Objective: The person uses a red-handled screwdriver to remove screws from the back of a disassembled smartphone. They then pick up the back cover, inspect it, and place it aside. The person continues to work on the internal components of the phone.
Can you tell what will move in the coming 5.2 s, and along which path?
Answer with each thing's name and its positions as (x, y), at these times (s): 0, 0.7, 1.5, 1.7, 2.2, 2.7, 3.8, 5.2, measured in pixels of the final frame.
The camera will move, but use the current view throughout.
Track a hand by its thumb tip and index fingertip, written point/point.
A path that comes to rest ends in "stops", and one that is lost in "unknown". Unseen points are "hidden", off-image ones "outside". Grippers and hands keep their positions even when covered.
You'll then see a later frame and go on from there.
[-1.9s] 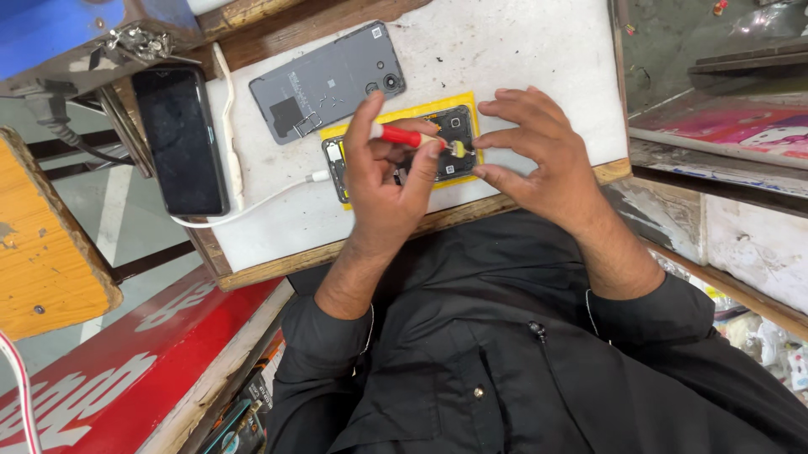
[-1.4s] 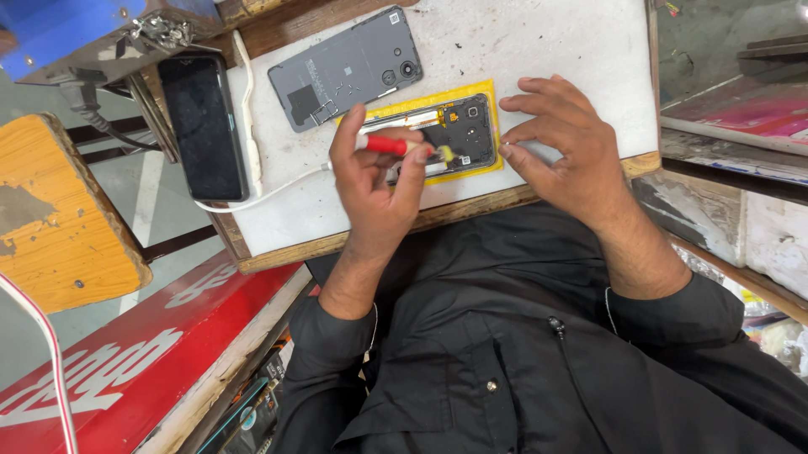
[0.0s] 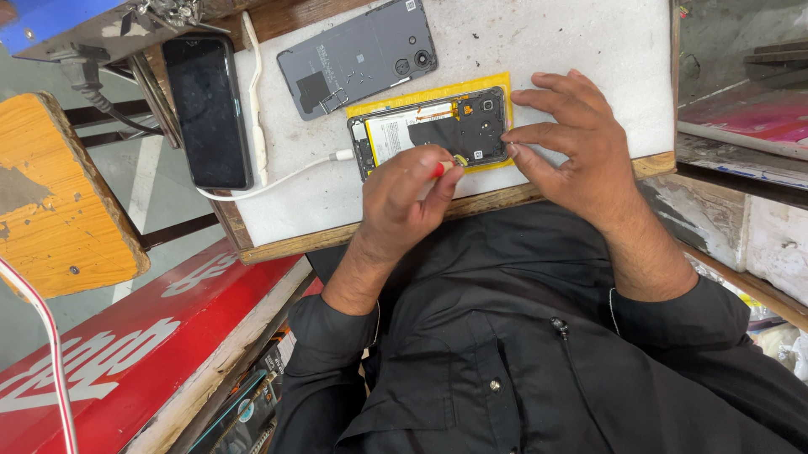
red-handled screwdriver: (441, 168) (436, 161) (430, 152) (436, 154) (468, 168) (475, 165) hidden hidden
left hand: (462, 168)/(434, 150) (468, 177)/(504, 151) (447, 153)/(413, 115) (454, 156)/(422, 122) (475, 183)/(494, 170) (487, 185)/(519, 162) (475, 147)/(510, 116) (463, 171)/(490, 142)
right hand: (507, 152)/(508, 143) (507, 187)/(510, 175) (506, 177)/(507, 170) (505, 178)/(506, 171) (515, 186)/(509, 178) (508, 208)/(504, 200) (480, 217)/(486, 208) (515, 103)/(523, 96)

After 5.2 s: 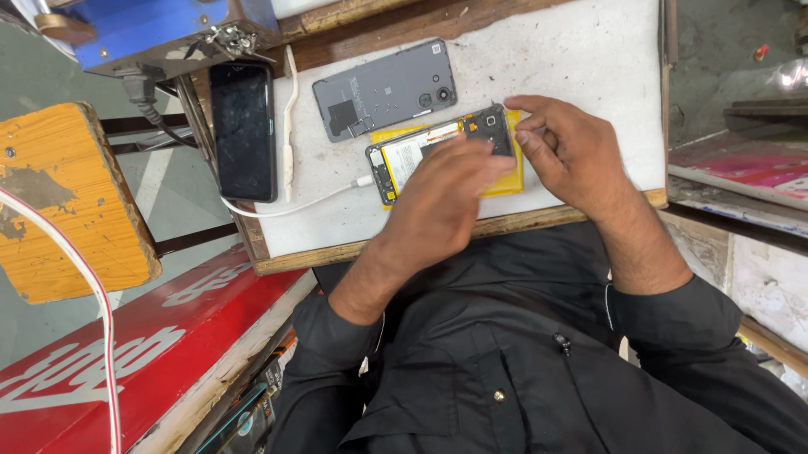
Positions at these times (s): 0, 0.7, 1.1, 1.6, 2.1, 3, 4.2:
red-handled screwdriver: hidden (367, 195) (341, 206) (420, 197) (424, 204) (428, 145) hidden
left hand: (472, 193)/(501, 168) (401, 207)/(356, 150) (355, 203)/(339, 193) (433, 199)/(385, 159) (439, 209)/(389, 173) (450, 146)/(400, 113) (479, 139)/(500, 99)
right hand: (520, 134)/(527, 128) (525, 135)/(529, 131) (517, 163)/(519, 158) (475, 203)/(476, 191) (474, 202)/(477, 193) (520, 166)/(521, 163) (629, 96)/(616, 94)

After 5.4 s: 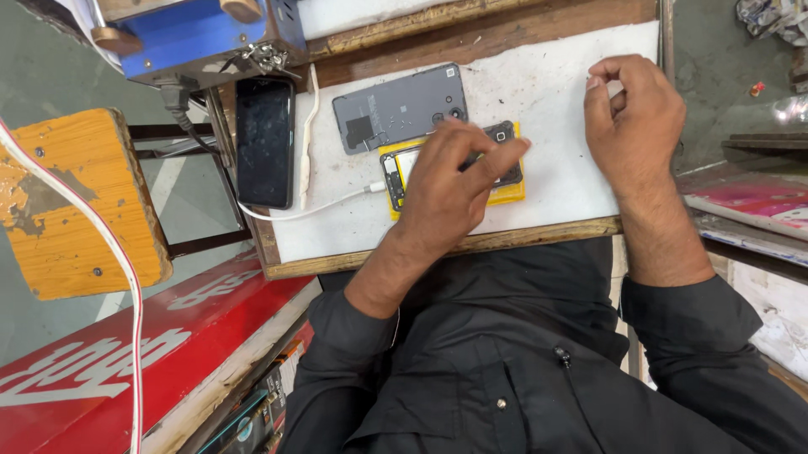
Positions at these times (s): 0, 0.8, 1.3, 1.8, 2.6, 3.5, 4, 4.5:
red-handled screwdriver: hidden hidden (348, 125) (394, 126) (468, 99) stops
left hand: (502, 173)/(537, 147) (487, 168)/(518, 138) (360, 124)/(313, 92) (415, 128)/(351, 85) (493, 101)/(444, 46) stops
right hand: (598, 80)/(599, 76) (531, 153)/(511, 117) (537, 123)/(533, 111) (541, 119)/(535, 108) (518, 154)/(515, 125) stops

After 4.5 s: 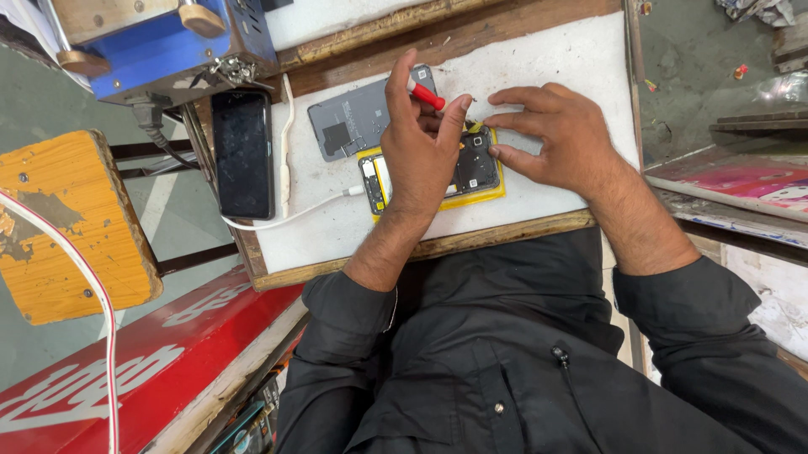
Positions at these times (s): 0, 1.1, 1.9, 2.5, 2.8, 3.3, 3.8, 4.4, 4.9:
red-handled screwdriver: (438, 102) (473, 122) (490, 122) hidden hidden hidden hidden (325, 125) (406, 135)
left hand: (467, 103)/(411, 56) (495, 127)/(486, 81) (486, 131)/(515, 91) (501, 127)/(521, 92) (501, 134)/(528, 96) (503, 137)/(527, 104) (483, 124)/(492, 85) (340, 124)/(290, 94) (423, 138)/(371, 92)
right hand: (494, 152)/(490, 124) (497, 151)/(495, 126) (501, 147)/(500, 121) (505, 139)/(505, 123) (510, 138)/(505, 119) (510, 138)/(501, 116) (505, 132)/(501, 108) (507, 127)/(493, 109) (508, 132)/(493, 117)

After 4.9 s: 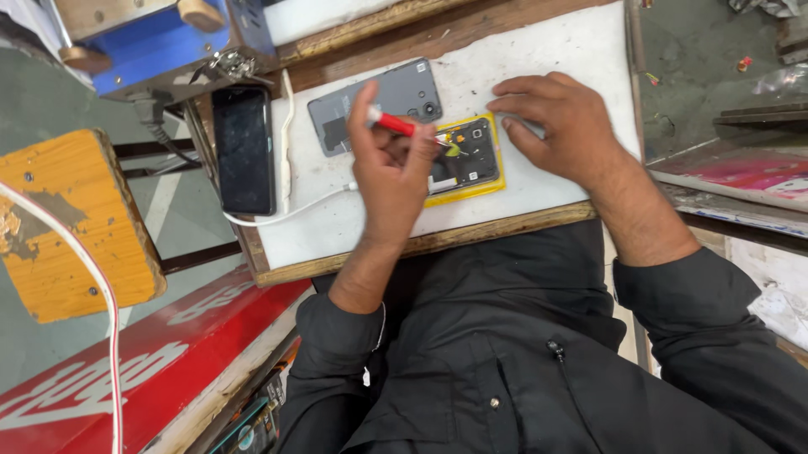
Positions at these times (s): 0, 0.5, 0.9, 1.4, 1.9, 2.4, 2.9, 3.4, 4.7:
red-handled screwdriver: (408, 129) (440, 118) (442, 119) hidden hidden hidden hidden hidden (298, 177)
left hand: (425, 132)/(373, 86) (460, 121)/(411, 76) (463, 122)/(417, 79) (497, 148)/(538, 119) (493, 146)/(536, 121) (494, 155)/(531, 121) (501, 159)/(523, 124) (510, 164)/(531, 135) (315, 171)/(240, 150)
right hand: (510, 124)/(496, 109) (509, 127)/(489, 114) (509, 125)/(491, 113) (508, 129)/(491, 111) (507, 137)/(496, 113) (504, 145)/(500, 121) (512, 133)/(498, 113) (518, 141)/(504, 119) (488, 194)/(473, 121)

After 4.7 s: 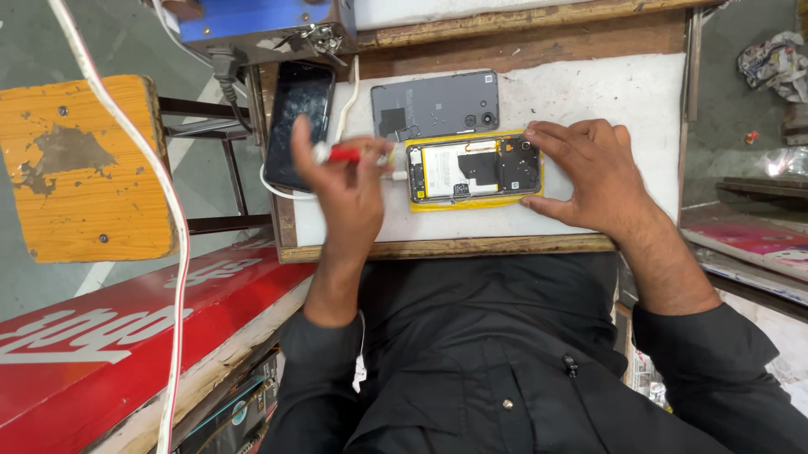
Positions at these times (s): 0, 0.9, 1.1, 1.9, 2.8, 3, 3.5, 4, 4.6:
red-handled screwdriver: (355, 155) (436, 149) (484, 167) (500, 163) (504, 164) (524, 176) hidden hidden (540, 185)
left hand: (371, 152)/(307, 118) (450, 154)/(409, 115) (502, 176)/(467, 132) (526, 173)/(493, 127) (529, 176)/(498, 133) (542, 183)/(534, 151) (541, 200)/(584, 180) (544, 202)/(595, 187) (550, 209)/(594, 191)
right hand: (527, 205)/(528, 133) (556, 161)/(550, 127) (553, 176)/(541, 135) (552, 181)/(537, 156) (547, 182)/(538, 154) (548, 180)/(537, 154) (546, 197)/(532, 140) (538, 192)/(532, 132) (536, 196)/(535, 134)

